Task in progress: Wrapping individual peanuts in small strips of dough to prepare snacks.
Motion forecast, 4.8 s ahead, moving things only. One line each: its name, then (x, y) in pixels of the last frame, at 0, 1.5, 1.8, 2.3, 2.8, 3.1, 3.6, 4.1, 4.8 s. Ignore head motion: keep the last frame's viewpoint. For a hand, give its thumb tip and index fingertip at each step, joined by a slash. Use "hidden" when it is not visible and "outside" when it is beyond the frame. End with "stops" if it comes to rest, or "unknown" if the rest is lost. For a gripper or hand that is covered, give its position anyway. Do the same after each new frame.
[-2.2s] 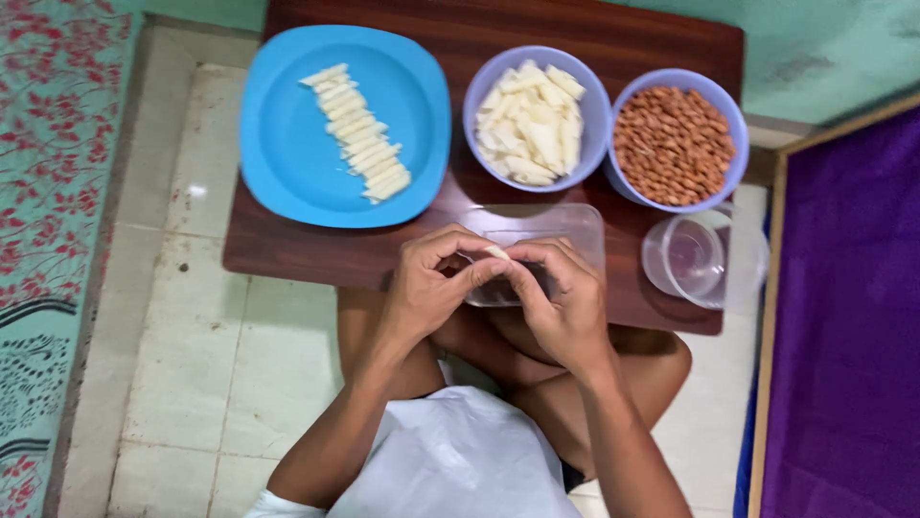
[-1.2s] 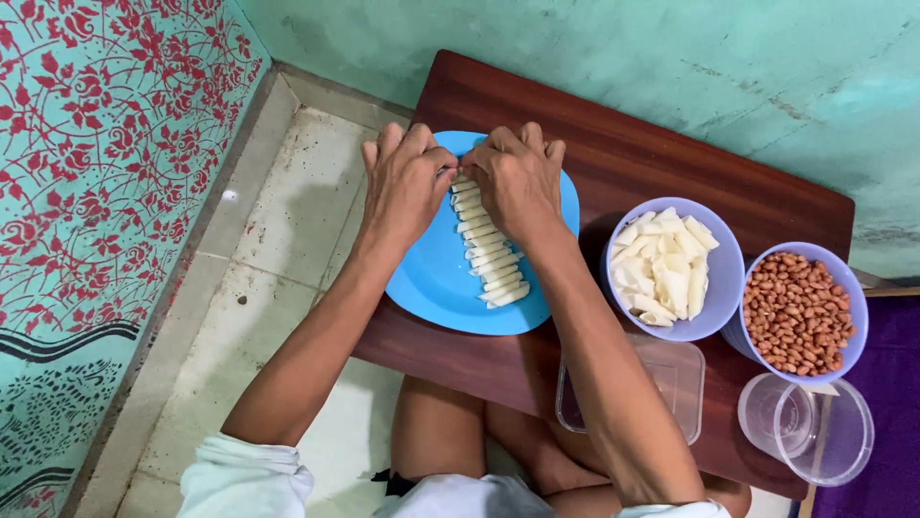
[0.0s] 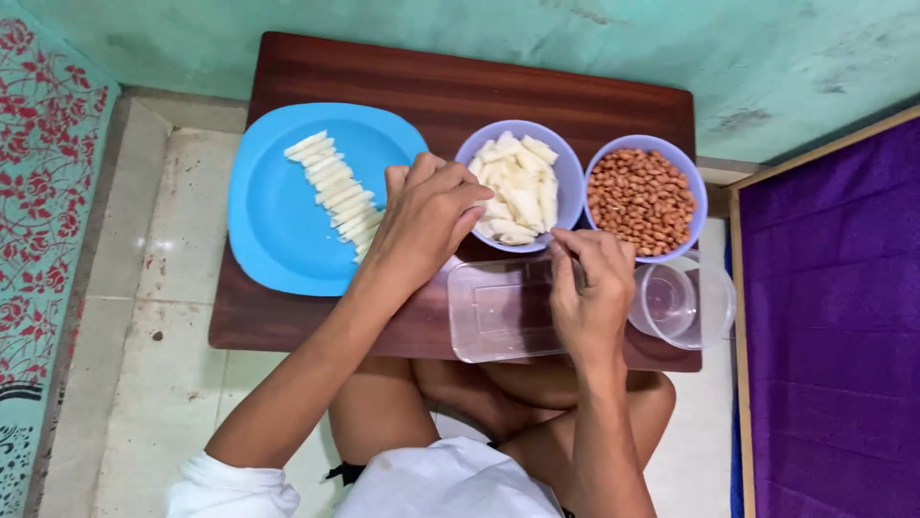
triangular dough wrapper: hidden (551, 272) (532, 296) (518, 308) (531, 306) (536, 302) (528, 301) (523, 306) (544, 248)
left hand: (481, 211)/(489, 205) (547, 292)/(556, 264) (525, 308)/(534, 274) (534, 313)/(527, 306) (517, 303)/(526, 295) (521, 306)/(529, 301) (519, 295)/(525, 283) (523, 302)/(522, 280) (498, 234)/(508, 229)
right hand: (553, 246)/(551, 233) (549, 283)/(555, 256) (541, 307)/(539, 297) (540, 322)/(535, 323) (541, 309)/(536, 298) (550, 314)/(538, 304) (536, 305)/(542, 286) (536, 304)/(533, 297) (556, 256)/(554, 243)

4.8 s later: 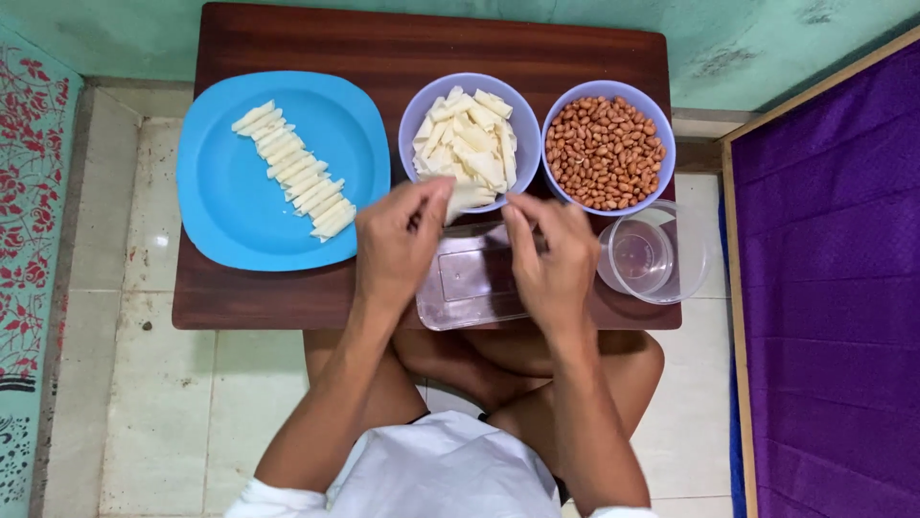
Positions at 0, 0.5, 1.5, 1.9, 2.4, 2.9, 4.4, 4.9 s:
triangular dough wrapper: (500, 204) (511, 148) (475, 163) (474, 187) (498, 239) (490, 265) (500, 283) (501, 280)
pale dough sheet: (464, 197) (451, 168) (448, 156) stops
left hand: (443, 188)/(455, 183) (428, 162)/(436, 147) (466, 162)/(461, 128) (463, 164)/(464, 148) (489, 232)/(488, 221) (480, 252)/(495, 258) (494, 269)/(500, 266) (498, 266)/(502, 263)
right hand: (510, 210)/(507, 196) (529, 157)/(522, 128) (468, 179)/(470, 159) (484, 198)/(481, 198) (512, 242)/(523, 211) (515, 264)/(516, 260) (516, 253)/(506, 261) (511, 254)/(507, 262)

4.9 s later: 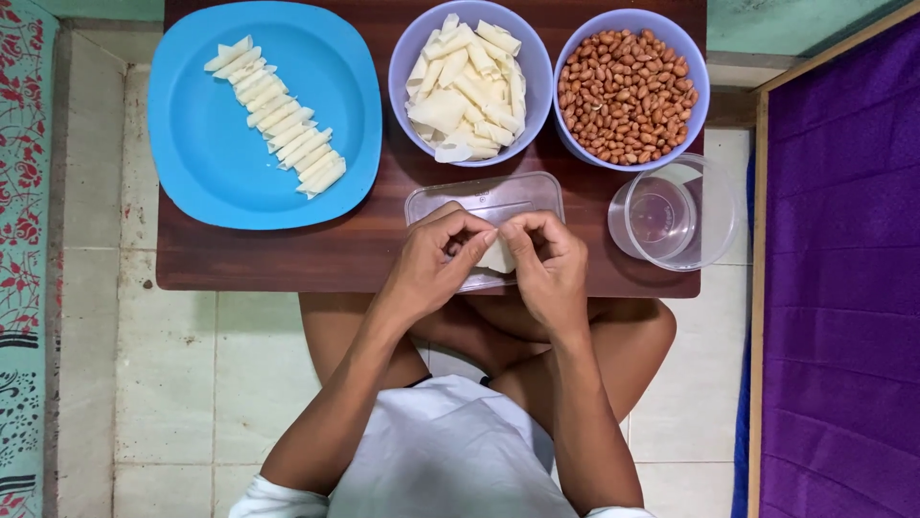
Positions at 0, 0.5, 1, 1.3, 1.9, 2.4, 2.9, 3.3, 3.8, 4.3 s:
triangular dough wrapper: (496, 253) (494, 248) (486, 236) (488, 241) (485, 256) (490, 251) (492, 247) (490, 242) (497, 244) (494, 250)
left hand: (492, 238)/(498, 235) (488, 233)/(494, 232) (474, 212)/(479, 195) (488, 236)/(491, 237) (476, 250)/(484, 247) (480, 245)/(489, 237) (476, 239)/(485, 227) (459, 232)/(468, 220) (466, 238)/(474, 226) (483, 266)/(483, 218)
right hand: (508, 225)/(504, 233) (505, 225)/(501, 228) (505, 232)/(506, 229) (506, 235)/(513, 218) (494, 242)/(491, 241) (498, 237)/(495, 228) (502, 233)/(501, 223) (508, 238)/(500, 235) (512, 239)/(506, 248) (509, 243)/(503, 214)

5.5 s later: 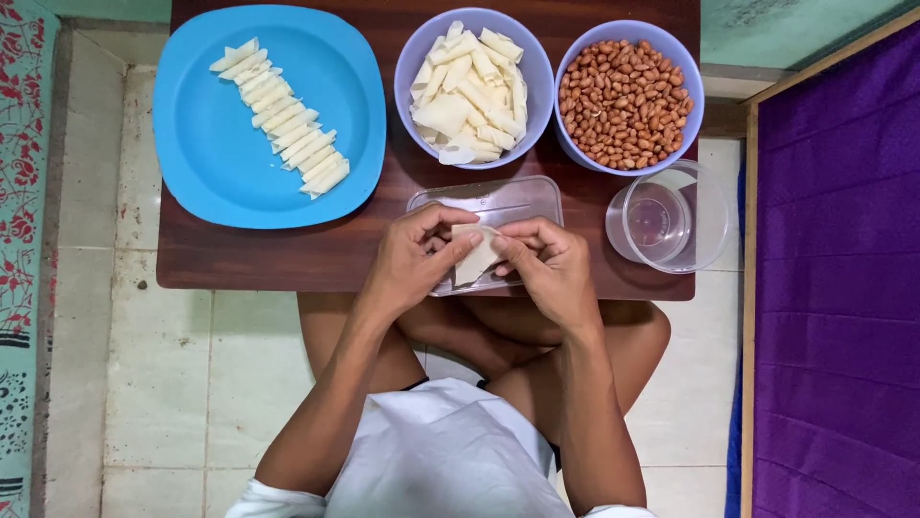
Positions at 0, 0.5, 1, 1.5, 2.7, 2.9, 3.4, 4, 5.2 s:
triangular dough wrapper: (476, 252) (481, 244) (479, 254) (485, 254) (480, 255) (482, 257) (482, 261) (484, 260) (494, 249)
left hand: (475, 244)/(474, 221) (477, 226)/(482, 217) (478, 235)/(484, 230) (487, 234)/(492, 233) (473, 221)/(486, 228) (480, 221)/(490, 231) (473, 218)/(468, 248) (479, 213)/(462, 250) (488, 226)/(464, 266)

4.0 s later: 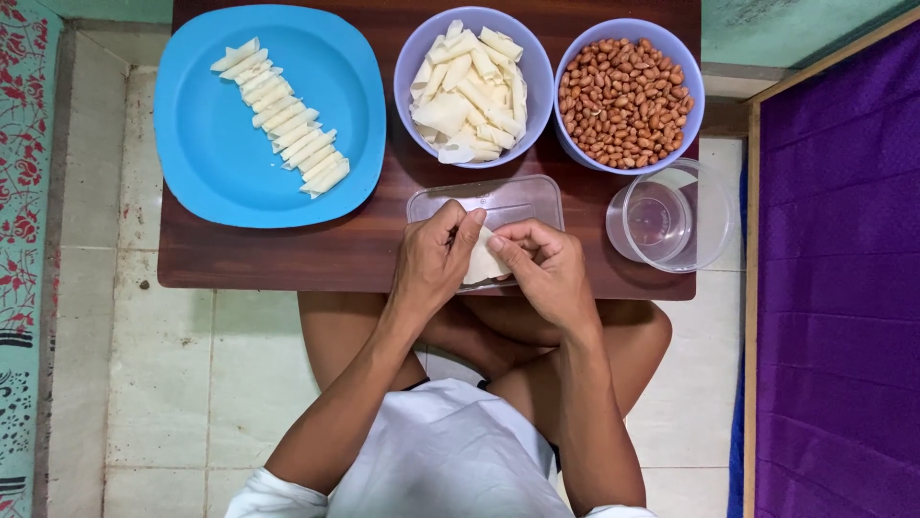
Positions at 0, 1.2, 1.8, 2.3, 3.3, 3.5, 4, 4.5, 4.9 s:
triangular dough wrapper: (484, 258) (495, 247) (498, 238) (488, 235) (479, 234) (482, 231) (480, 248) (483, 253) (490, 251)
left hand: (479, 210)/(462, 248) (488, 224)/(464, 264) (495, 234)/(460, 264) (496, 233)/(479, 256) (487, 236)/(486, 252) (481, 227)/(480, 255) (473, 224)/(483, 242) (451, 212)/(483, 196) (486, 236)/(490, 225)
right hand: (498, 242)/(496, 240) (509, 233)/(506, 231) (515, 227)/(514, 222) (504, 237)/(506, 225) (505, 237)/(504, 225) (506, 237)/(505, 227) (498, 247)/(497, 244) (501, 247)/(500, 239) (545, 224)/(543, 187)

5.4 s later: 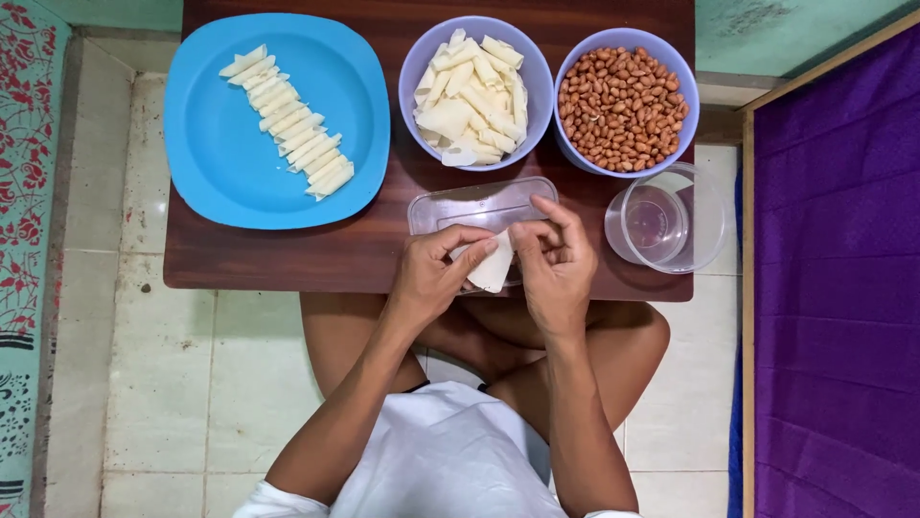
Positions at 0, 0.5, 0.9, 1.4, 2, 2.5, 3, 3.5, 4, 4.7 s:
triangular dough wrapper: (490, 262) (484, 243) (484, 239) (491, 237) (513, 240) stops
reddish-brown peanut: hidden hidden hidden hidden hidden (634, 112) (635, 118) hidden hidden (525, 235)
left hand: (489, 246)/(495, 238) (466, 223)/(482, 219) (468, 238)/(467, 203) (476, 258)/(481, 243) (604, 135)/(617, 119) (608, 115)/(621, 105) (613, 108)/(623, 97) (614, 110)/(624, 97) (603, 115)/(614, 102) (496, 249)/(501, 233)
right hand: (517, 231)/(537, 198) (503, 254)/(528, 212) (508, 243)/(528, 209) (500, 256)/(499, 246) (621, 148)/(619, 125) (646, 123)/(638, 112) (645, 134)/(636, 118) (602, 140)/(596, 128) (593, 138)/(597, 130) (532, 240)/(520, 234)

